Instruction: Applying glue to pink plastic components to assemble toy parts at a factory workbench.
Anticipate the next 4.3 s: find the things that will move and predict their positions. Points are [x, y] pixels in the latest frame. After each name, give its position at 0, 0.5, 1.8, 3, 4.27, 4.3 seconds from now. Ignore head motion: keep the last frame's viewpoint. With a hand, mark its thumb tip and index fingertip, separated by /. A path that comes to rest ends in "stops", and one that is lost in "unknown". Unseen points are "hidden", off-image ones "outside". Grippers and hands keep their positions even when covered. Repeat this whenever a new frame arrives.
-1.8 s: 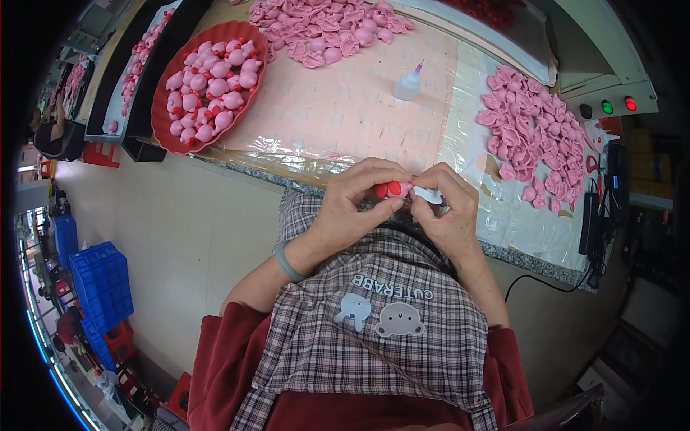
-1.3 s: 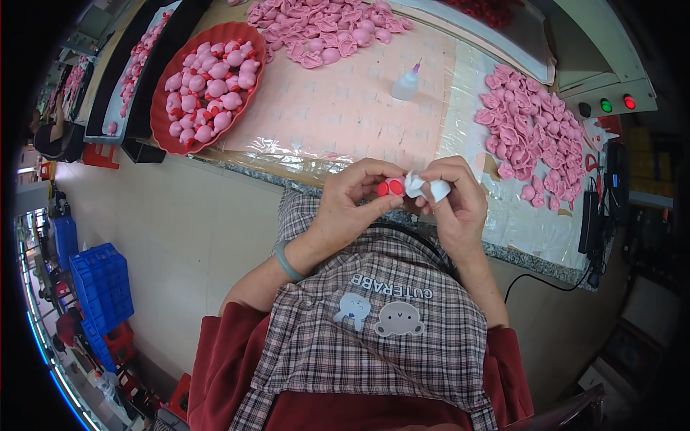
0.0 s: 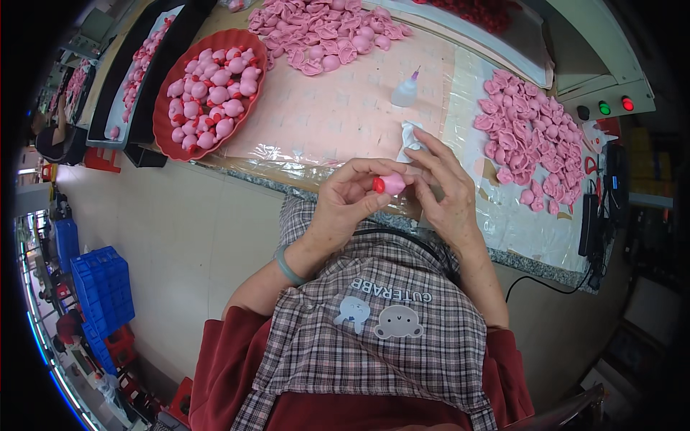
pink plastic half shell: hidden hidden hidden [337, 112] [387, 172] [386, 172]
red plastic feet piece: hidden hidden hidden [491, 33] [399, 174] [399, 174]
left hand: [389, 196]/[391, 168] [374, 176]/[385, 160] [354, 63]/[348, 46] [338, 114]/[336, 94] [390, 183]/[393, 157] [391, 183]/[393, 157]
right hand: [418, 179]/[413, 153] [431, 166]/[419, 147] [483, 87]/[479, 75] [492, 31]/[492, 25] [402, 187]/[399, 163] [401, 188]/[398, 164]

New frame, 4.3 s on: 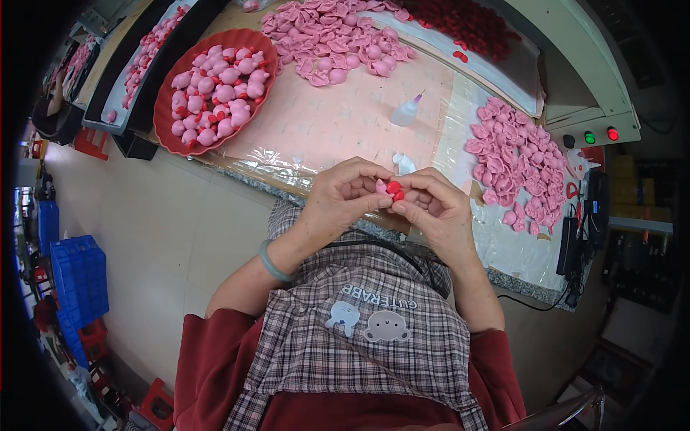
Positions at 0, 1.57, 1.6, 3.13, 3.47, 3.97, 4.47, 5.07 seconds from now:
pink plastic half shell: [383, 187] [392, 199] [390, 198] [396, 204] [395, 201] [382, 179] [373, 179] [392, 194]
red plastic feet piece: [395, 191] [404, 199] [405, 198] [392, 216] [391, 213] [378, 191] [366, 190] [382, 205]
glue bottle with purple nozzle: [405, 113] [405, 113] [405, 113] [405, 113] [405, 113] [405, 113] [408, 114] [461, 182]
left hand: [386, 198]/[390, 174] [389, 204]/[387, 194] [389, 203]/[387, 193] [382, 219]/[385, 177] [383, 217]/[383, 174] [371, 197]/[375, 163] [356, 187]/[370, 163] [371, 203]/[389, 176]
right hand: [396, 203]/[394, 181] [401, 201]/[403, 194] [401, 200]/[402, 193] [388, 225]/[404, 192] [392, 219]/[402, 194] [394, 203]/[406, 163] [406, 125]/[416, 98] [454, 187]/[461, 151]

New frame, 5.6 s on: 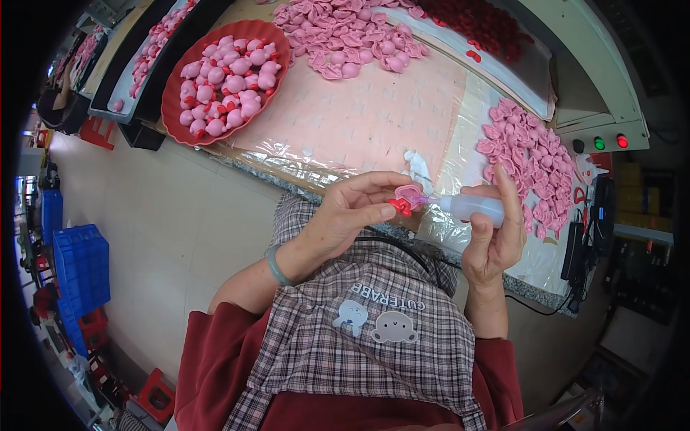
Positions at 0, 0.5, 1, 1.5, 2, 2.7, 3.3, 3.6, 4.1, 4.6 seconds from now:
glue bottle with purple nozzle: [471, 209] [466, 212] [461, 209] [457, 208] [460, 207] [464, 206] [466, 207] [468, 208] [460, 208] [467, 207]
left hand: [394, 207]/[410, 179] [394, 206]/[410, 178] [395, 208]/[409, 179] [397, 207]/[408, 178] [396, 208]/[410, 181] [396, 210]/[411, 182] [397, 210]/[410, 182] [394, 209]/[408, 181] [391, 204]/[400, 172] [391, 202]/[398, 169]
right hand: [471, 212]/[496, 167] [461, 217]/[493, 174] [457, 215]/[484, 170] [448, 216]/[480, 173] [454, 214]/[481, 171] [459, 212]/[483, 171] [462, 210]/[486, 174] [463, 214]/[487, 179] [450, 214]/[479, 180] [462, 214]/[486, 180]

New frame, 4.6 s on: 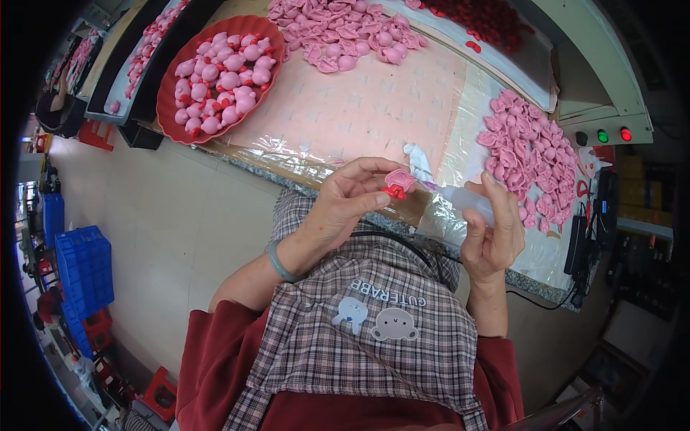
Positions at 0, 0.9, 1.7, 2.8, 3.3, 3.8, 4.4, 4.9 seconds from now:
glue bottle with purple nozzle: [468, 203] [464, 205] [458, 206] [456, 205] [461, 204] [454, 207] [423, 120] [418, 113]
right hand: [463, 209]/[487, 174] [461, 209]/[484, 173] [449, 209]/[473, 173] [452, 206]/[474, 170] [462, 205]/[475, 169] [449, 208]/[467, 171] [420, 130]/[425, 107] [512, 175]/[516, 164]

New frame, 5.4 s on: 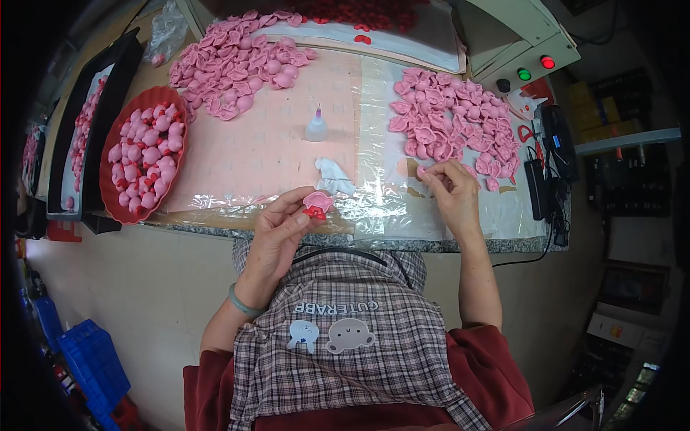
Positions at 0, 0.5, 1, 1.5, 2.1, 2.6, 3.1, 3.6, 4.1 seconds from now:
pink plastic half shell: [318, 200] [318, 203] [327, 207] [336, 219] [336, 222] [325, 211] [329, 207] [324, 215] [318, 205]
red plastic feet piece: [315, 212] [315, 214] [321, 218] [336, 230] [337, 232] [323, 218] [324, 212] [328, 221] [314, 212]
pink plastic half shell: [423, 172] [399, 176] [397, 177] [348, 219] [345, 224] [334, 214] [338, 213] [332, 213] [328, 211]
left hand: [305, 215]/[310, 187] [305, 215]/[311, 188] [312, 217]/[319, 190] [331, 232]/[331, 207] [333, 234]/[332, 210] [313, 216]/[319, 197] [324, 223]/[322, 196] [326, 228]/[321, 206] [317, 223]/[313, 199]
right hand: [427, 175]/[432, 169] [409, 171]/[409, 169] [401, 185]/[401, 169] [353, 232]/[349, 208] [352, 232]/[343, 215] [333, 222]/[327, 195] stops

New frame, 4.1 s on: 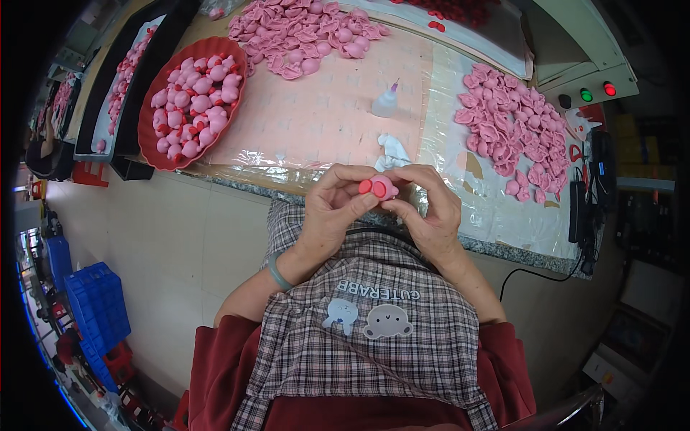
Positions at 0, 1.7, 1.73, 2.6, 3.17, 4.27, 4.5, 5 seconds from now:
white wiping cloth: [391, 152] [391, 152] [391, 152] [393, 155] [372, 178] [391, 165] [379, 156] [377, 154]
pink plastic half shell: [377, 181] [378, 193] [378, 193] [367, 186] [362, 177] [366, 175] [363, 177] [371, 184]
red plastic feet piece: [372, 187] [368, 197] [368, 197] [356, 189] [353, 183] [355, 181] [352, 183] [373, 189]
pink plastic half shell: [387, 189] [384, 199] [384, 199] [374, 193] [368, 186] [372, 182] [369, 184] [379, 182]
right hand: [388, 200]/[391, 176] [388, 204]/[395, 197] [388, 204]/[395, 197] [398, 185]/[404, 167] [384, 183]/[384, 176] [398, 161]/[402, 153] [391, 183]/[393, 157] [382, 198]/[378, 172]

